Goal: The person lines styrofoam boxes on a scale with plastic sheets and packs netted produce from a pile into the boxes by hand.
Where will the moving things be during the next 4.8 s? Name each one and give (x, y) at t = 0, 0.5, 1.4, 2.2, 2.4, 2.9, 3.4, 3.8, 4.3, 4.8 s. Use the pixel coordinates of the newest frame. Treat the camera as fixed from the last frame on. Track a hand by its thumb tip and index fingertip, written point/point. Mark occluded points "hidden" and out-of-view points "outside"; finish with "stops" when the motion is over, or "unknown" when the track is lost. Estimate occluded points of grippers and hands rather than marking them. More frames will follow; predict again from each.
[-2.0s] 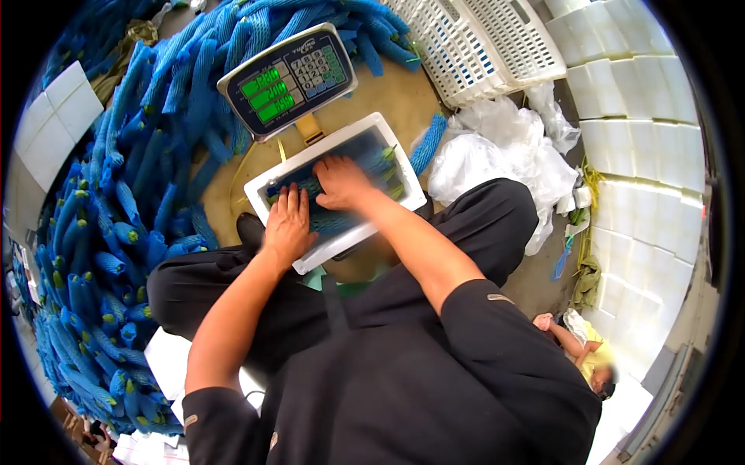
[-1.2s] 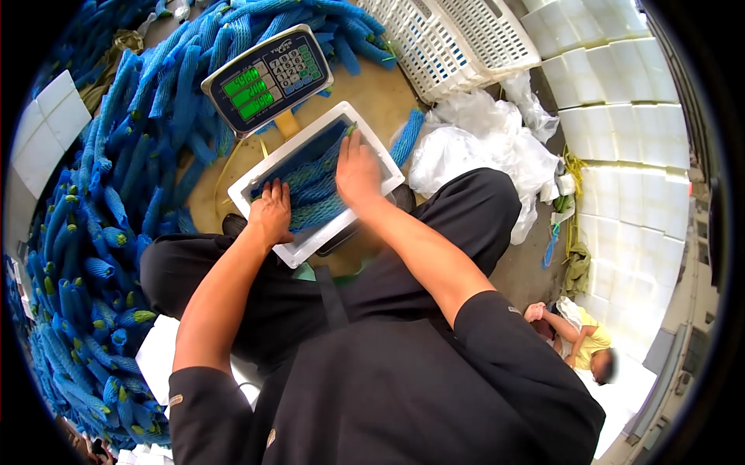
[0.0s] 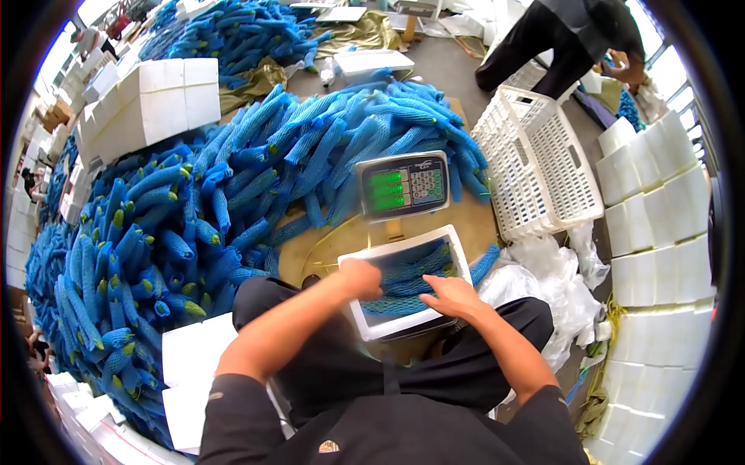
gourd in blue foam net: hidden hidden hidden (469, 198) (458, 223) (404, 302) stops
gourd in blue foam net: hidden (331, 140) (333, 133) (437, 180) (359, 203) (366, 211) (408, 264) (412, 289) stops
left hand: (373, 293)/(364, 286) (326, 172)/(311, 152) (327, 156)/(316, 147) (424, 250)/(434, 214) (365, 213)/(371, 207) (375, 215)/(376, 210) (389, 339)/(397, 299) (389, 328)/(393, 310) (340, 198)/(330, 183) (368, 169)/(347, 137)
right hand: (424, 299)/(427, 279) (445, 263)/(444, 242) (449, 256)/(446, 237) (455, 212)/(441, 211) (451, 258)/(458, 239) (406, 301)/(406, 278) (418, 278)/(420, 255) (407, 297)/(407, 281) (407, 296)/(403, 271) (423, 282)/(418, 258)

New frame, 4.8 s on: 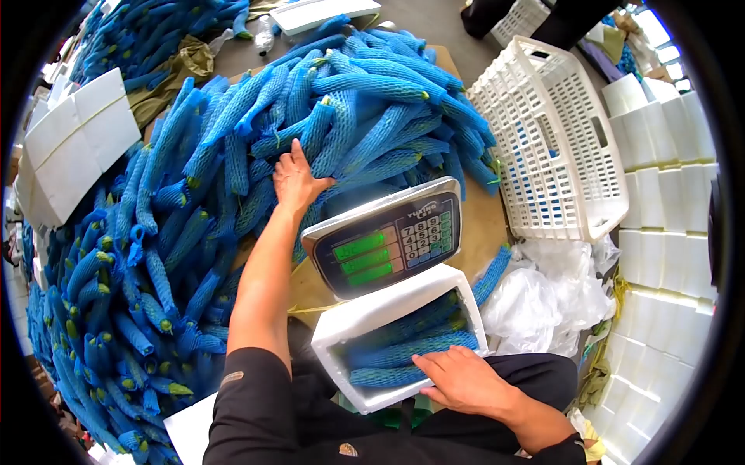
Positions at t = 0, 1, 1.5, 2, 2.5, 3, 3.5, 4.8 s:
gourd in blue foam net: hidden (425, 333) (338, 349) (386, 347) (418, 336) (416, 324) (414, 326) (390, 339)
gourd in blue foam net: hidden (486, 423) (422, 373) (475, 315) (509, 309) (496, 304) (507, 306) hidden
left hand: (331, 182)/(292, 140) (416, 448)/(393, 365) (371, 383)/(371, 348) (406, 391)/(381, 346) (399, 390)/(414, 367) (387, 369)/(413, 345) (371, 361)/(411, 344) (332, 362)/(328, 327)
right hand: (427, 394)/(419, 360) (460, 453)/(444, 389) (429, 393)/(440, 362) (475, 339)/(488, 313) (500, 350)/(521, 315) (482, 315)/(507, 291) (477, 328)/(483, 304) (359, 374)/(360, 361)

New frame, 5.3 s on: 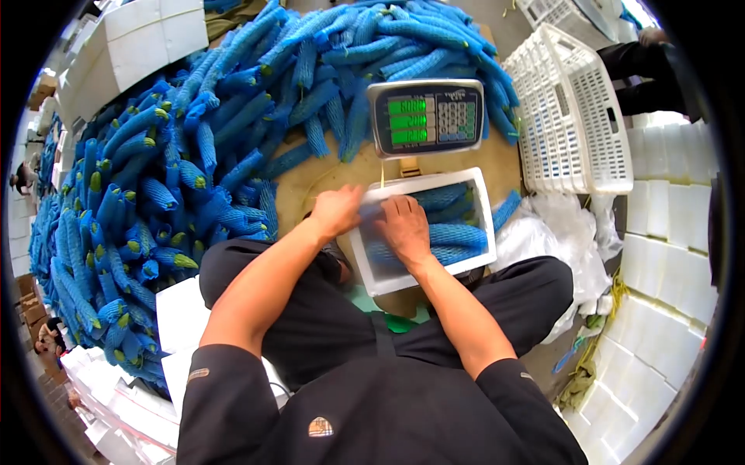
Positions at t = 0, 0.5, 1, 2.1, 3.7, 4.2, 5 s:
left hand: (358, 218)/(356, 196) (358, 220)/(357, 198) (356, 226)/(372, 187) (356, 234)/(372, 194) (357, 239)/(349, 240) unknown
right hand: (378, 223)/(385, 205) (389, 250)/(387, 221) (448, 262)/(449, 234) (439, 275)/(446, 254) (420, 280)/(416, 247) unknown

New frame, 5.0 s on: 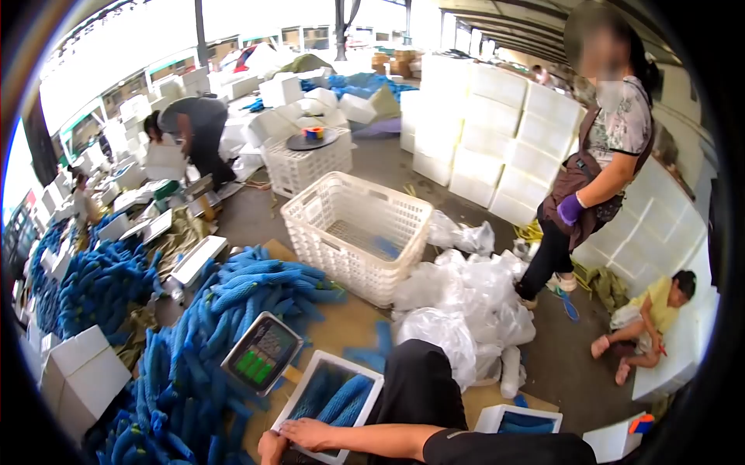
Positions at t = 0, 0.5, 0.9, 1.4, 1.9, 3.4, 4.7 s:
left hand: (285, 433)/(279, 438) (295, 434)/(277, 433) (293, 435)/(277, 430) (292, 434)/(291, 431) (290, 437)/(281, 425) stops
right hand: (297, 441)/(282, 430) (305, 433)/(291, 425) (302, 432)/(292, 424) (271, 146)/(280, 120) (261, 210)/(266, 207) (241, 181)/(247, 176) (291, 436)/(288, 424)

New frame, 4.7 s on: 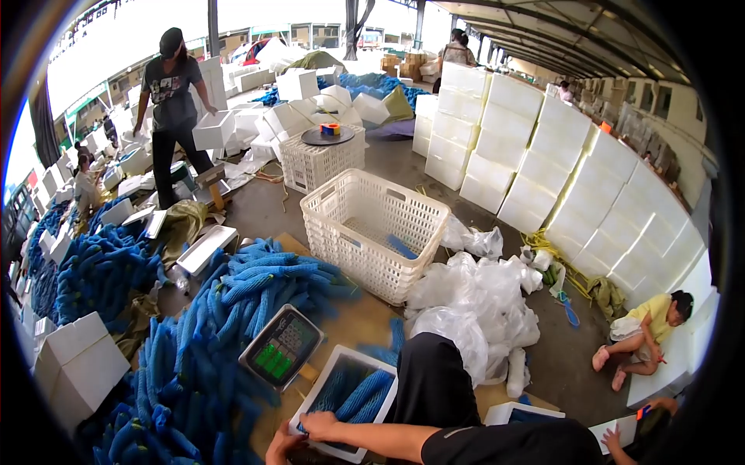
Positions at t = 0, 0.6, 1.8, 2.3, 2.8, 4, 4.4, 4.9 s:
left hand: (308, 437)/(295, 423) (307, 435)/(294, 422) (306, 429)/(289, 422) (335, 397)/(325, 380) (358, 413)/(354, 397) (360, 414)/(357, 398) (351, 407)/(356, 395) (348, 409)/(354, 396)
right hand: (309, 432)/(305, 421) (310, 430)/(305, 420) (304, 423)/(306, 420) (335, 336)/(338, 339) (304, 306)/(301, 295) (298, 321)/(291, 310) (283, 311)/(273, 300) (273, 309)/(270, 304)

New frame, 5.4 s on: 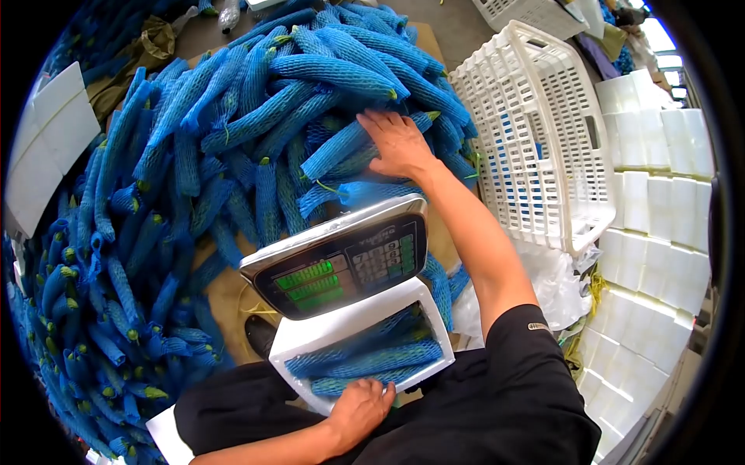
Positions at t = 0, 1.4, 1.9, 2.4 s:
gourd in blue foam net: hidden (375, 137) (369, 139) (507, 267)
left hand: (374, 402)/(390, 383) (376, 405)/(391, 386) (376, 409)/(387, 391) (373, 445)/(388, 428)
right hand: (376, 154)/(363, 116) (374, 154)/(378, 138) (378, 152)/(393, 128) (486, 301)/(492, 244)

